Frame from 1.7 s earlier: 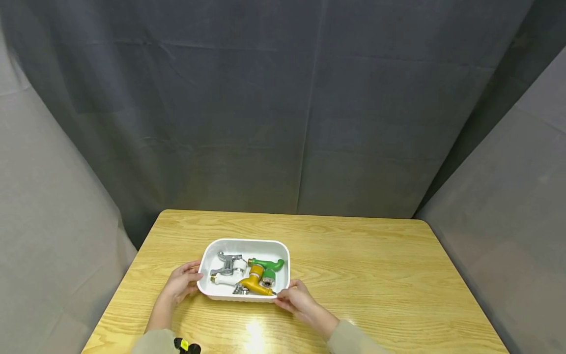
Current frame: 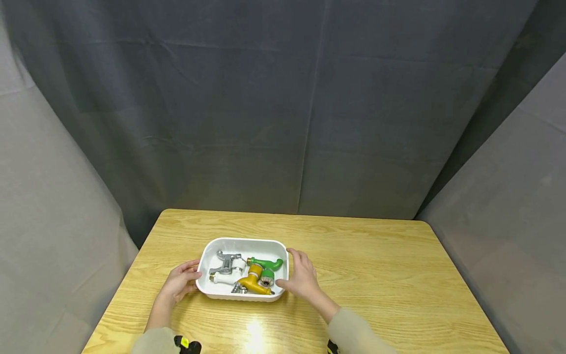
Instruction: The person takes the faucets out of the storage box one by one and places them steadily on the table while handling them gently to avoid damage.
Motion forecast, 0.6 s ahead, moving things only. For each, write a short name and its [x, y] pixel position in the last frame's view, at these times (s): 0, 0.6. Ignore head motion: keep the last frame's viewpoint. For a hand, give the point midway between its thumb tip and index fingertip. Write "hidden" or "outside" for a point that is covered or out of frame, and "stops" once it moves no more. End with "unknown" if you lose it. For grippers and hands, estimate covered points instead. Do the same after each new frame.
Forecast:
right hand: [290, 262] [274, 261]

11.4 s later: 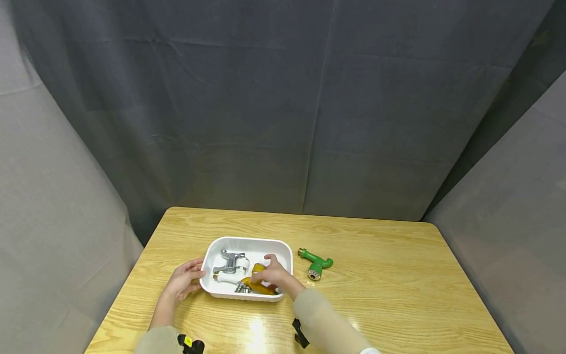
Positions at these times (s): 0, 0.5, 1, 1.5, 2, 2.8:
yellow faucet: [256, 282] [256, 282] [256, 280] [255, 281] [255, 279] [258, 270]

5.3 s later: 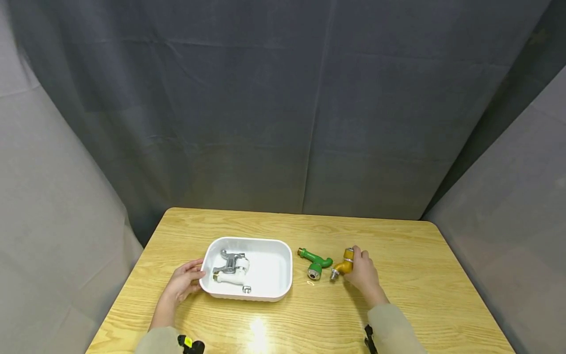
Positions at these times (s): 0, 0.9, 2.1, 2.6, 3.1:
right hand: [356, 259] [358, 265] [355, 251] [344, 235] [317, 230]

